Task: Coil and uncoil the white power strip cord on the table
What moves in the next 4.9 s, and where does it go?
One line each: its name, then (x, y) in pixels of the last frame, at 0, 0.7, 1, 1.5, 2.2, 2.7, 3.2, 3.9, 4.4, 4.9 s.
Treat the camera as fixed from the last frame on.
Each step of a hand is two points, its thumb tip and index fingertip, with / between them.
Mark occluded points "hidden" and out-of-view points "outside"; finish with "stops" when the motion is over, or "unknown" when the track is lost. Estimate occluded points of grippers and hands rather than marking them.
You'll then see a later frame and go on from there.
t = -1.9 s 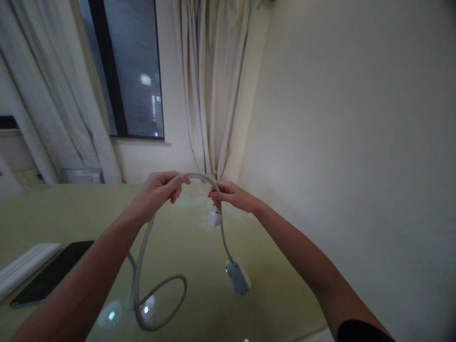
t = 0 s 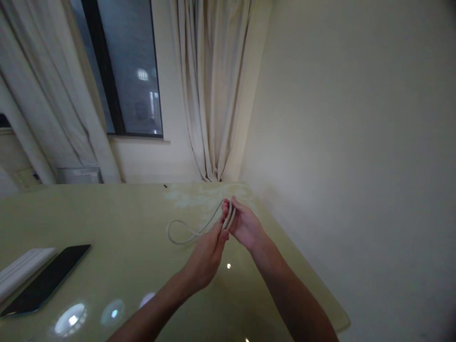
white power strip with cord and plug: (217, 220) (205, 249) (198, 236) (204, 238) (192, 235) (186, 230) (181, 234) (189, 229) (190, 227) (181, 223)
left hand: (226, 230)/(230, 236) (164, 268)/(168, 273) (156, 243)/(168, 239) (216, 228)/(212, 230) (184, 207)/(185, 211) (142, 193)/(157, 211) unknown
right hand: (229, 197)/(225, 202) (257, 195)/(262, 204) (238, 208)/(242, 207) (211, 225)/(214, 213) (200, 232)/(205, 230) (208, 223)/(211, 226) (222, 218)/(221, 221) (218, 230)/(220, 241) (214, 238)/(225, 246) (220, 233)/(230, 240)

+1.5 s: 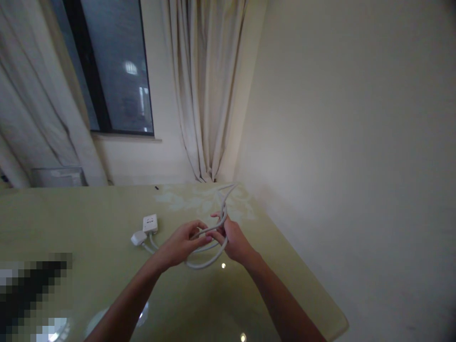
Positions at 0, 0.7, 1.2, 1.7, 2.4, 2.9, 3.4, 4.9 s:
white power strip with cord and plug: (199, 245) (187, 243) (180, 238) (174, 240) (183, 236) (184, 235) (174, 230) (164, 232)
left hand: (213, 235)/(208, 236) (178, 215)/(179, 219) (127, 203)/(146, 222) unknown
right hand: (207, 231)/(210, 218) (195, 238)/(200, 235) (203, 227)/(206, 230) (218, 221)/(217, 225) (215, 235)/(217, 245) (211, 244)/(221, 251) (217, 239)/(227, 245) (213, 240)/(222, 248)

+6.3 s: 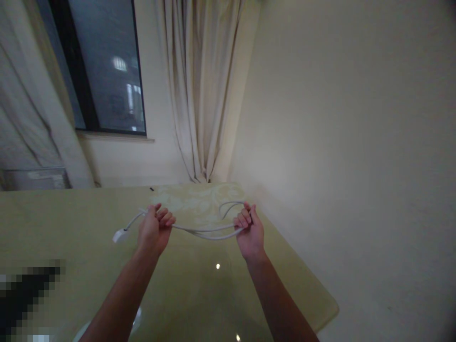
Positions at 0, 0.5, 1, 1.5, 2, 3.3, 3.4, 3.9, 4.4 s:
white power strip with cord and plug: (194, 230) (172, 256) (186, 244) (200, 229) (192, 224) (176, 224) (176, 225) (180, 233) (178, 232)
left hand: (156, 206)/(161, 206) (169, 203)/(169, 210) (179, 207)/(182, 213) (197, 216)/(193, 236) (203, 223)/(200, 209) (192, 212)/(178, 212) (192, 215)/(178, 212) (190, 213)/(180, 211) (187, 217)/(179, 208)
right hand: (251, 201)/(245, 208) (230, 219)/(227, 221) (192, 233)/(189, 244) (197, 201)/(190, 210) unknown

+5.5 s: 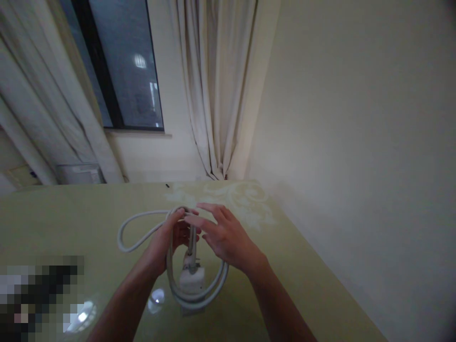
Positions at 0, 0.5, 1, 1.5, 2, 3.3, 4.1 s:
white power strip with cord and plug: (190, 258) (195, 250) (199, 244) (206, 232) (209, 227) (214, 230) (210, 236)
left hand: (189, 210)/(195, 218) (198, 227)/(203, 212) (198, 225)/(201, 212) (201, 244)/(211, 222) (205, 246)/(216, 239) (212, 250)/(211, 252) (200, 235)/(200, 228)
right hand: (204, 232)/(187, 220) (200, 226)/(194, 226) (203, 223)/(195, 222) (219, 209)/(210, 203) (222, 207)/(215, 201) (222, 206)/(220, 198) (212, 217)/(208, 209)

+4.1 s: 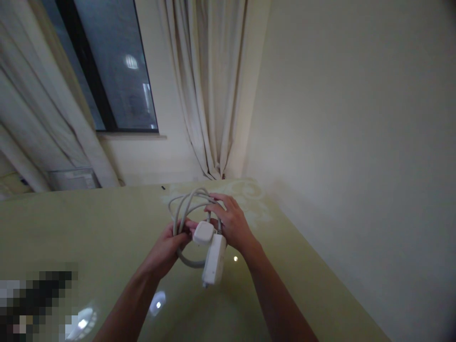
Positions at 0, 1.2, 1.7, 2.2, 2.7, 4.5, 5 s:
white power strip with cord and plug: (205, 237) (214, 221) (216, 221) (232, 224) (214, 242) (231, 260) (169, 240)
left hand: (195, 236)/(195, 230) (136, 202)/(155, 200) (116, 210)/(133, 229) (34, 224)/(74, 225) (173, 205)/(175, 218) (218, 267)/(218, 260) (171, 232)/(163, 237)
right hand: (207, 218)/(202, 210) (219, 198)/(214, 213) (228, 196)/(229, 211) (258, 198)/(257, 214) (223, 222)/(228, 239) (218, 240)/(220, 247) (201, 263)/(198, 247)

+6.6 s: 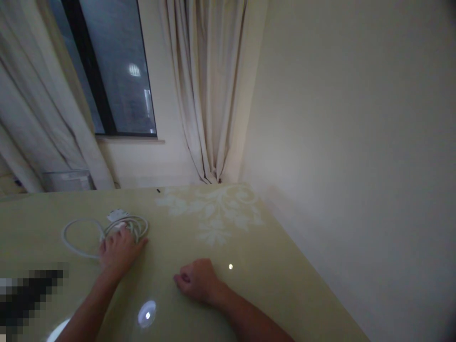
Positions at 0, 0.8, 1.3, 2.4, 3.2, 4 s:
white power strip with cord and plug: (118, 230) (207, 227) (214, 232) (201, 236) (205, 248) (184, 223)
left hand: (143, 236)/(128, 231) (199, 233)/(195, 243) (207, 235)/(209, 241) (182, 238)/(192, 235) (199, 246)/(194, 251) (120, 197)/(114, 213)
right hand: (176, 280)/(184, 285) (223, 211)/(199, 223) (207, 219)/(206, 225) (200, 226)/(196, 239) (216, 240)/(218, 248) (224, 217)/(229, 213)

